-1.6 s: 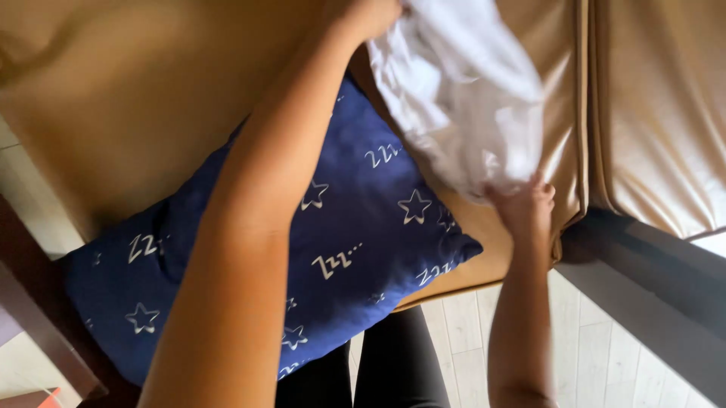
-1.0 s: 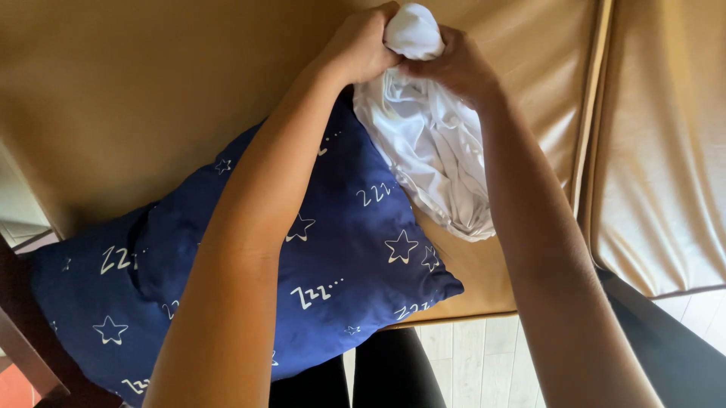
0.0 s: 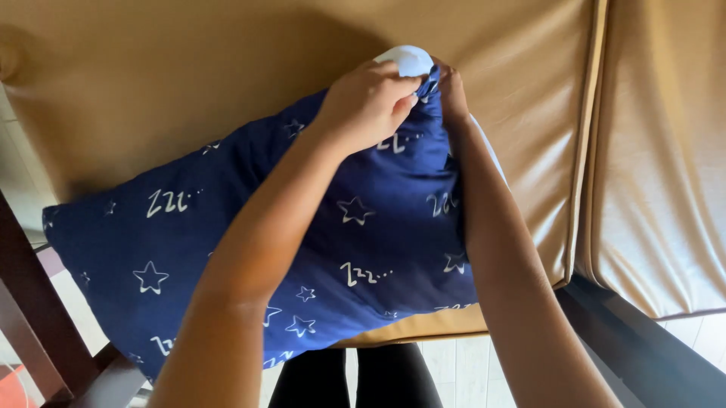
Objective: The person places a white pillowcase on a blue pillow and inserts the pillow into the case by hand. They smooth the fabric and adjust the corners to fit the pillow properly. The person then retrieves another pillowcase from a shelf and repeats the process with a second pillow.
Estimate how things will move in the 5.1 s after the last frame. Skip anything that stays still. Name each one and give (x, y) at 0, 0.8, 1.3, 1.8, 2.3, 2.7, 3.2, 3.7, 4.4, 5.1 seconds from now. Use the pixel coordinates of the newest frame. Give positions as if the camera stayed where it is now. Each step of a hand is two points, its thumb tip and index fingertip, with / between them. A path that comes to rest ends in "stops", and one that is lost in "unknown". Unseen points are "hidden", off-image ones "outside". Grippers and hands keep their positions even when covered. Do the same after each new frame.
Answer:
blue pillow with star pattern: (306, 244) (316, 236) (249, 228) (282, 233) (289, 200) (286, 194) (312, 185) (345, 175) (354, 174) (316, 153)
white pillowcase: (408, 61) (422, 64) (433, 96) (411, 74) (441, 82) (485, 97) (521, 128) (585, 157) (589, 162) (521, 122)
left hand: (414, 98)/(417, 84) (408, 83)/(401, 51) (394, 60)/(389, 59) (350, 93)/(363, 95) (470, 285)/(487, 260) (496, 242)/(506, 238) (550, 195)/(582, 176) (614, 157)/(639, 122) (541, 185)/(589, 165) (510, 258)/(529, 245)
right hand: (408, 77)/(409, 60) (427, 71)/(423, 49) (429, 69)/(417, 58) (431, 34)/(436, 30) (515, 188)/(566, 169) (533, 201)/(556, 194) (544, 226)/(593, 239) (649, 226)/(684, 214) (607, 240)/(643, 224) (643, 206)/(606, 176)

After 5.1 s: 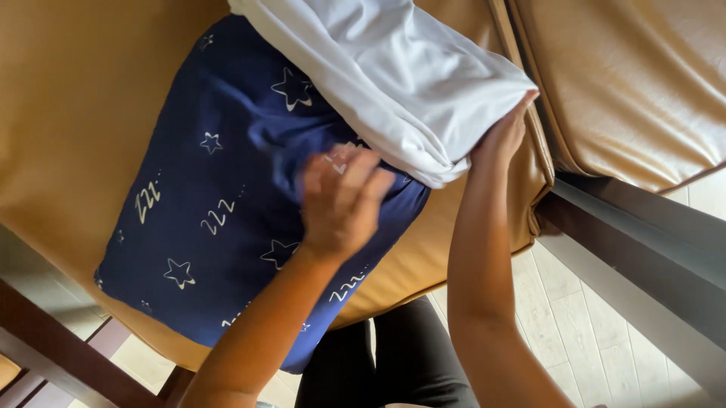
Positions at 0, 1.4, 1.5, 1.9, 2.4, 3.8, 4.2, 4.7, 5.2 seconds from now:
blue pillow with star pattern: (255, 187) (321, 229) (351, 217) (302, 265) (316, 259) (329, 268) (330, 269) (312, 296) (313, 306)
white pillowcase: (397, 79) (104, 87) (78, 86) (203, 85) (174, 113) (201, 135) (206, 131) (203, 126) (213, 127)
left hand: (383, 184)/(384, 163) (241, 138)/(228, 114) (234, 157)/(224, 135) (192, 212)/(189, 195) (224, 140)/(214, 126) (286, 195)/(261, 147) (361, 99)/(356, 88) (356, 166)/(348, 137) (367, 169)/(347, 148)
right hand: (538, 89)/(505, 83) (98, 194)/(119, 89) (64, 213)/(82, 123) (230, 224)/(214, 184) (239, 208)/(210, 173) (360, 166)/(395, 101) (312, 187)/(328, 145) (299, 176)/(302, 141) (308, 179)/(300, 151)

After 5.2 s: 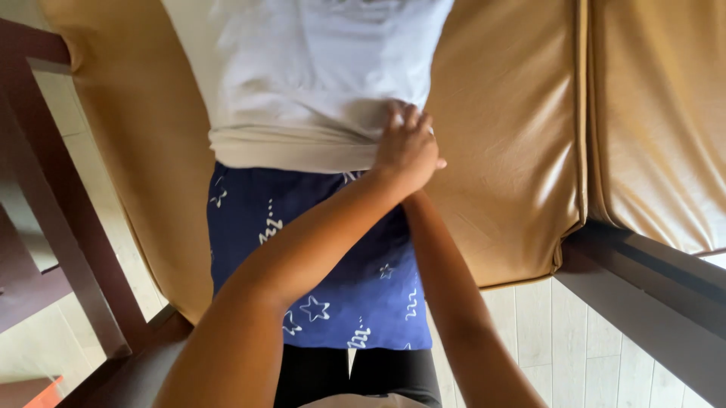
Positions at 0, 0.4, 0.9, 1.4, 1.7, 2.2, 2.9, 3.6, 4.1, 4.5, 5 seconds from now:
blue pillow with star pattern: (335, 278) (317, 264) (389, 205) (402, 205) (404, 207) (410, 231) (414, 251) (366, 249) (364, 253) (366, 237) (417, 201)
white pillowcase: (318, 79) (305, 79) outside (346, 36) (350, 36) (349, 76) (357, 78) (343, 72) (360, 77) (366, 62) (402, 18)
left hand: (436, 158)/(422, 136) (411, 184)/(387, 115) (316, 132)/(299, 105) (276, 140)/(250, 111) (311, 86)/(309, 69) (298, 165)/(301, 155) (318, 196)/(316, 166) (468, 112)/(473, 98) (400, 197)/(410, 164) (399, 172)/(358, 102) (292, 161)/(309, 152)
right hand: (370, 157)/(371, 131) (400, 193)/(405, 170) (311, 155)/(334, 35) (312, 194)/(301, 134) (318, 184)/(314, 125) (318, 179)/(341, 131) (350, 187)/(349, 159) (384, 196)/(412, 157) (439, 186)/(439, 163) (455, 177)/(445, 162) (293, 200)/(310, 128)

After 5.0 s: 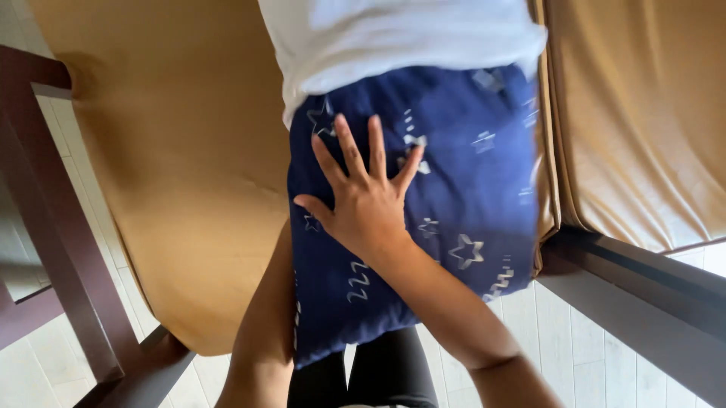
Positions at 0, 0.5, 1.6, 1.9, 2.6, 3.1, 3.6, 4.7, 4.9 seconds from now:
blue pillow with star pattern: (414, 204) (411, 205) (404, 218) (414, 225) (393, 236) (370, 246) (348, 252) (395, 188) (405, 132)
white pillowcase: (397, 40) (382, 62) (387, 82) (358, 102) (363, 98) (334, 93) (347, 101) (343, 44) (266, 44)
left hand: (292, 170)/(307, 162) (326, 103)/(327, 75) (274, 143)/(277, 130) (307, 211)/(305, 205) (369, 155)/(382, 136) (457, 148)/(462, 137) (431, 180)/(436, 171) (325, 172)/(299, 145) (295, 167)/(289, 158)
right hand: (303, 201)/(321, 134) (331, 193)/(346, 140) (331, 185)/(354, 135) (335, 187)/(353, 146) (436, 210)/(487, 156) (383, 190)/(394, 168) (392, 185)/(403, 169) (413, 184)/(428, 117) (323, 181)/(324, 107)

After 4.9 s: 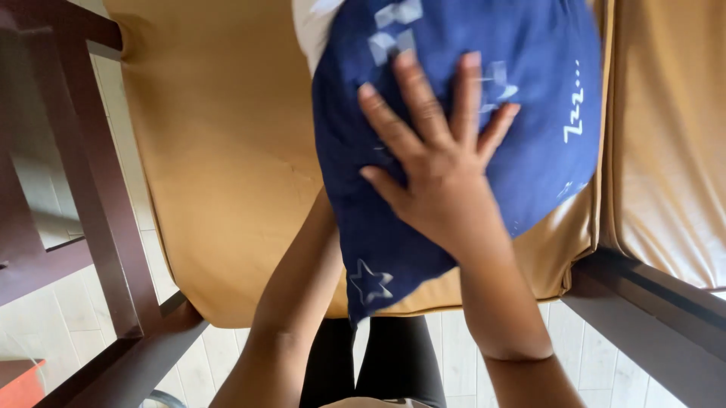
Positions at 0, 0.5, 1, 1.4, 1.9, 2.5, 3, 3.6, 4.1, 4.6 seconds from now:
blue pillow with star pattern: (442, 130) (430, 157) (457, 161) (452, 208) (431, 183) (435, 195) (427, 211) (359, 210) (416, 197) (460, 172)
white pillowcase: (314, 25) (401, 43) (410, 60) (417, 74) (414, 70) (414, 84) (390, 84) (419, 106) (432, 107) (455, 76)
left hand: (324, 154)/(318, 144) (334, 102)/(309, 65) unknown
right hand: (358, 169)/(370, 92) (354, 180)/(370, 109) (354, 159)/(368, 112) (348, 177)/(368, 122) (351, 161)/(380, 112) (471, 187)/(511, 158) (442, 199)/(468, 175) (461, 214)/(502, 206) (372, 202)/(353, 195) (419, 196)/(410, 176)

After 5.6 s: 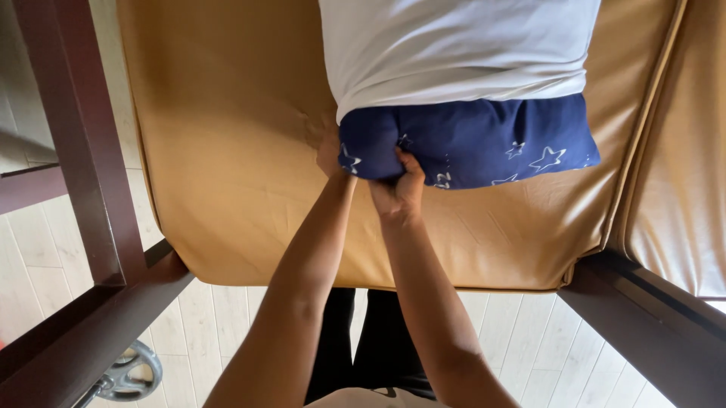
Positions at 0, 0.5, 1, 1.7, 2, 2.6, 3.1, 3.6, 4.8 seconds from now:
blue pillow with star pattern: (465, 142) (463, 133) (459, 142) (405, 140) (365, 55) (343, 93) hidden hidden hidden
white pillowcase: (459, 51) (442, 47) (407, 59) (382, 59) outside (411, 57) (401, 83) (398, 91) (367, 89)
left hand: (350, 128)/(329, 116) (337, 132)/(325, 120) (323, 168)/(305, 147) (416, 142)/(435, 135) (390, 73)/(407, 69) (423, 105)/(432, 106) (279, 76)/(297, 63) (258, 67)/(242, 50) (150, 86)/(159, 90)
right hand: (401, 153)/(397, 139) (403, 131)/(391, 118) (364, 139)/(349, 137) (495, 96)/(505, 82) (517, 55)/(529, 39) (504, 178)/(513, 185) (475, 197)/(487, 195) (481, 207)/(482, 216) (580, 96)/(580, 108)

